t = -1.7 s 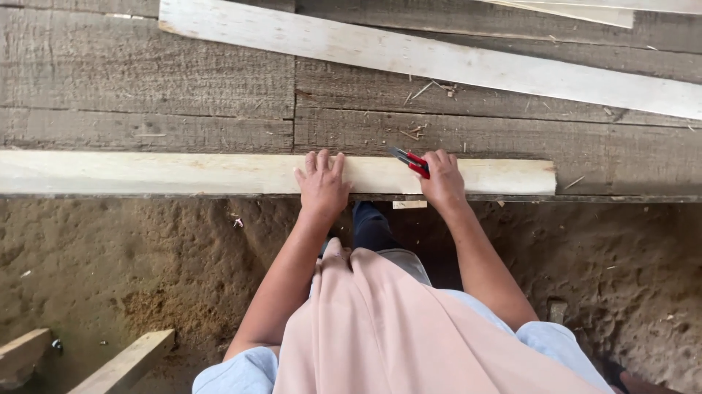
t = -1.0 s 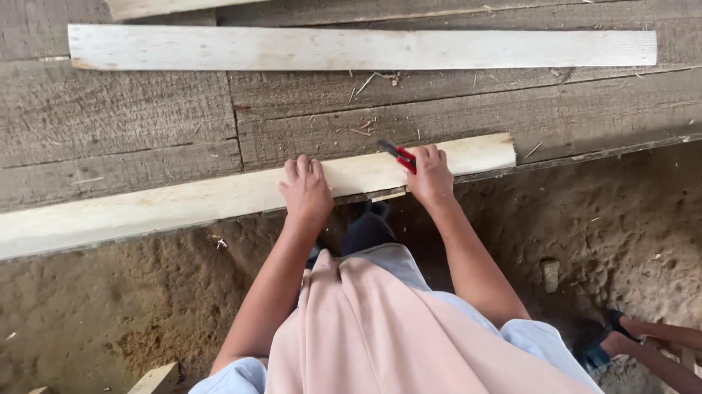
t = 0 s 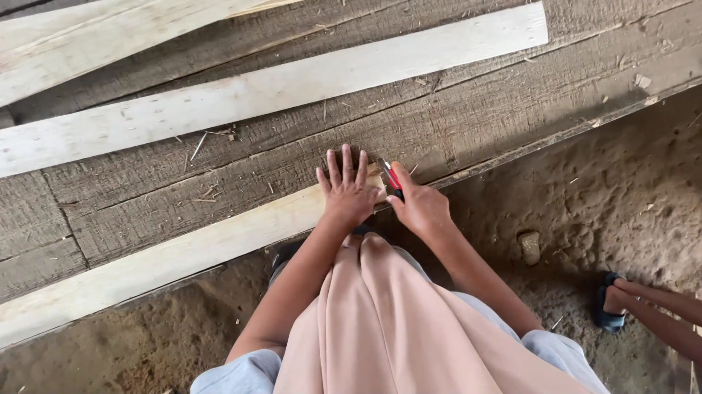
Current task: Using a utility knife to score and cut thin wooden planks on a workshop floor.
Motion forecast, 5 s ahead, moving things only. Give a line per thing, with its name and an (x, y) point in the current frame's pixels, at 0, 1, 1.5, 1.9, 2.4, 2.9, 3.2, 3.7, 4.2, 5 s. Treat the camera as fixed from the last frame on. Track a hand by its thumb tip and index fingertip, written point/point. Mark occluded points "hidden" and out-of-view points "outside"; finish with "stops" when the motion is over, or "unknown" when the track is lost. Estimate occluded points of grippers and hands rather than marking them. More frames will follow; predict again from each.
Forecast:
red utility knife: (392, 178) (400, 208) (373, 130) (272, 93) (254, 95) (201, 12) (228, 106) (218, 97) (195, 139) (356, 46)
long white speckled plank: (269, 90) (269, 90) (269, 90) (269, 90) (269, 90) (269, 90) (246, 124) (226, 117) (164, 141) (237, 95)
left hand: (381, 190)/(363, 153) (382, 195)/(364, 154) (363, 188)/(353, 156) (265, 177)/(231, 149) (251, 179)/(221, 149) (249, 176)/(215, 145) (253, 174)/(220, 144) (256, 176)/(221, 144) (200, 144)/(201, 144) (235, 114)/(238, 108)
right hand: (390, 198)/(396, 167) (404, 230)/(403, 198) (369, 150)/(374, 130) (285, 120)/(267, 71) (269, 123)/(253, 84) (214, 38)/outside (234, 116)/(220, 83) (226, 106)/(225, 97) (218, 139)/(176, 113) (356, 63)/(352, 40)

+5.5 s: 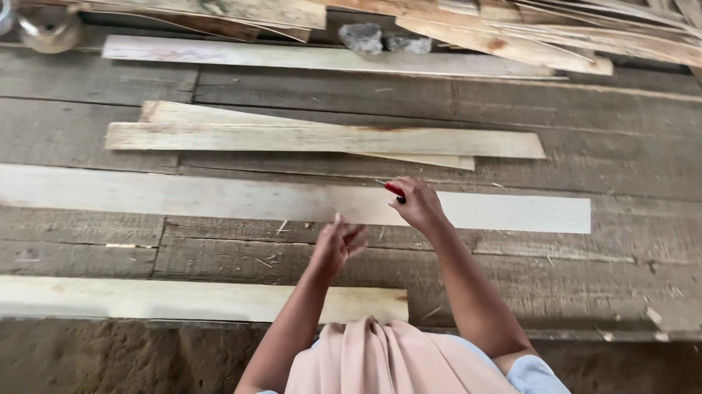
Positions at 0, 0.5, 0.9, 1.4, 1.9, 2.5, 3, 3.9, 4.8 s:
red utility knife: (394, 190) (360, 142) (360, 138) (373, 171) (405, 192) (423, 238) (495, 243) (525, 264) (506, 297)
long white speckled plank: (285, 200) (320, 225) (321, 238) (304, 209) stops
long brown-stained plank: (326, 139) (326, 139) (329, 138) (292, 162) (328, 196) (320, 219) (430, 222) (558, 249) (608, 283)
left hand: (342, 216)/(348, 221) (345, 210)/(351, 212) (345, 211)/(351, 215) (332, 180)/(329, 177) (327, 190)/(313, 186) (337, 207)/(340, 201) (350, 228)/(355, 226) (344, 243)/(337, 238) (388, 259)/(387, 249)
right hand: (390, 202)/(388, 184) (361, 158)/(363, 135) (362, 156)/(365, 123) (367, 192)/(367, 163) (391, 202)/(398, 195) (412, 221)/(415, 217) (485, 221)/(490, 229) (522, 246)/(530, 255) (491, 279)/(497, 285)

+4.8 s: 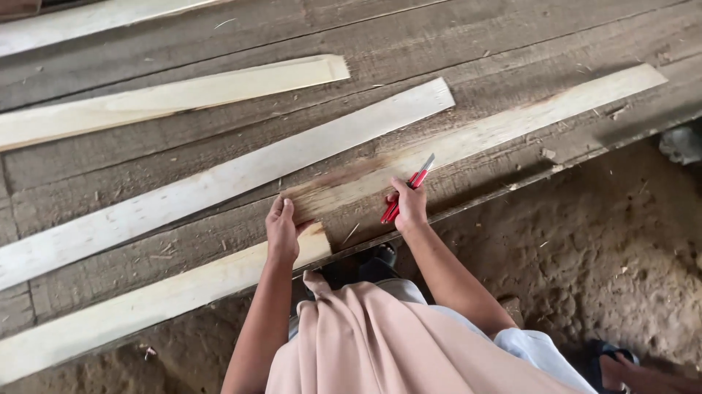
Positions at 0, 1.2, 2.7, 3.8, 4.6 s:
red utility knife: (408, 189) (482, 151) (493, 157) (413, 125) (285, 79)
long brown-stained plank: (477, 137) (624, 113) (621, 117) (553, 146) (553, 146)
left hand: (288, 201)/(287, 192) (451, 176)/(429, 164) (448, 189)/(437, 175) (420, 178)/(415, 165) (296, 164)/(265, 147)
right hand: (389, 179)/(398, 182) (478, 157)/(481, 150) (494, 167)/(490, 157) (415, 130)/(410, 129) (286, 96)/(277, 57)

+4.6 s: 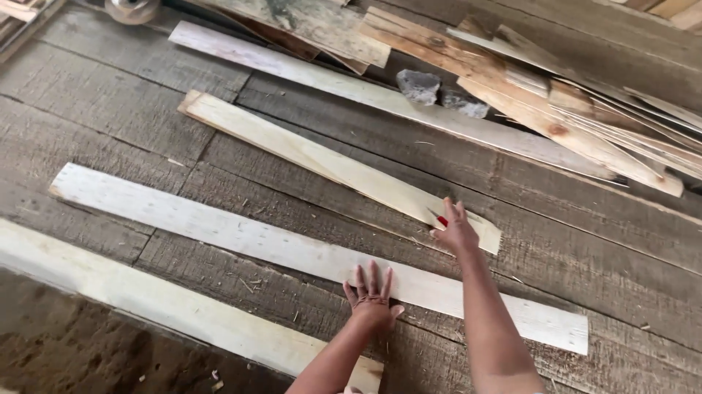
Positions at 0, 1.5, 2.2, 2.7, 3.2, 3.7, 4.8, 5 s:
red utility knife: (442, 220) (480, 283) (486, 297) (489, 293) (417, 301) (470, 290) (369, 184) (362, 171)
long white speckled plank: (318, 257) (347, 259) (372, 233) (366, 228) (302, 224) (315, 218) (284, 128) (277, 124)
left hand: (403, 305)/(388, 266) (366, 280)/(353, 278) (396, 261)/(393, 259) (394, 255)/(391, 251) (311, 237)/(303, 239) (331, 235)/(326, 234) (302, 196)/(304, 182) (302, 179)/(307, 167)
right hand: (432, 233)/(448, 200) (467, 295)/(470, 280) (478, 327)/(487, 276) (474, 293)/(498, 264) (425, 307)/(408, 273) (462, 302)/(472, 256) (357, 196)/(371, 183) (349, 175)/(364, 168)

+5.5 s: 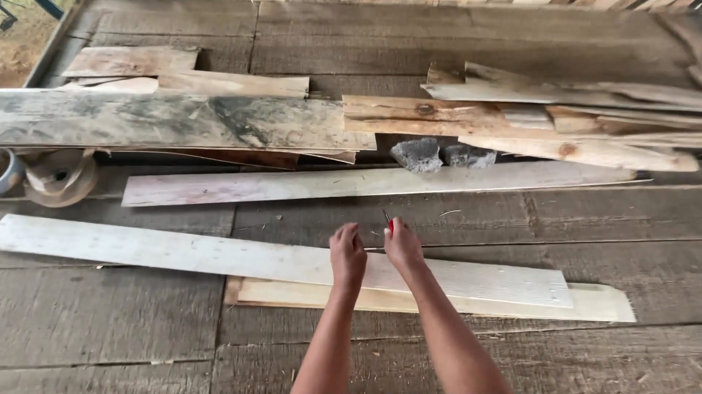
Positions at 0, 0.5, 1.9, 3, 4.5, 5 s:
red utility knife: (391, 227) (384, 206) (358, 237) (388, 219) (384, 219) (401, 263)
long white speckled plank: (285, 263) (285, 263) (288, 238) (257, 210) stops
left hand: (357, 234)/(358, 226) (342, 193)/(343, 197) (331, 246)/(335, 236) (320, 223)/(287, 215) (312, 221)/(276, 215) (313, 231)/(282, 218)
right hand: (387, 227)/(390, 226) (381, 209)/(384, 212) (350, 256)/(355, 223) (384, 227)/(389, 227) (381, 228)/(385, 226) (393, 282)/(396, 263)

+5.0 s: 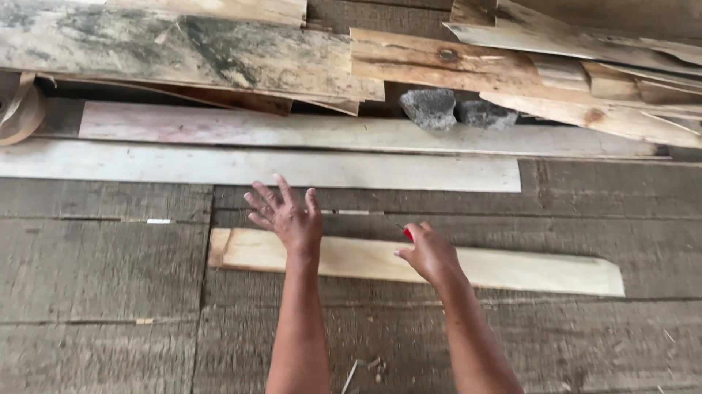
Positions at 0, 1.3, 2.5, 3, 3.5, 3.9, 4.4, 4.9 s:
red utility knife: (408, 234) outside (488, 392) (509, 373) (612, 339) (558, 324) (574, 321) (559, 286)
short plain cream plank: (406, 263) outside (456, 334) (463, 329) (569, 366) (544, 356) stops
short plank with dark knot: hidden outside (440, 333) (446, 334) (469, 320) (476, 320) (469, 324) (492, 305)
left hand: (313, 195)/(279, 178) outside/(427, 393) (423, 338)/(416, 305) (433, 348)/(427, 310) (527, 374)/(517, 340) (487, 340)/(479, 313) (479, 329)/(469, 294) (501, 321)/(496, 282)
right hand: (399, 254)/(401, 233) outside outside/(491, 364) (508, 379)/(505, 355) (613, 348)/(611, 339) (562, 346)/(561, 331) (574, 330)/(574, 320) (560, 293)/(556, 279)

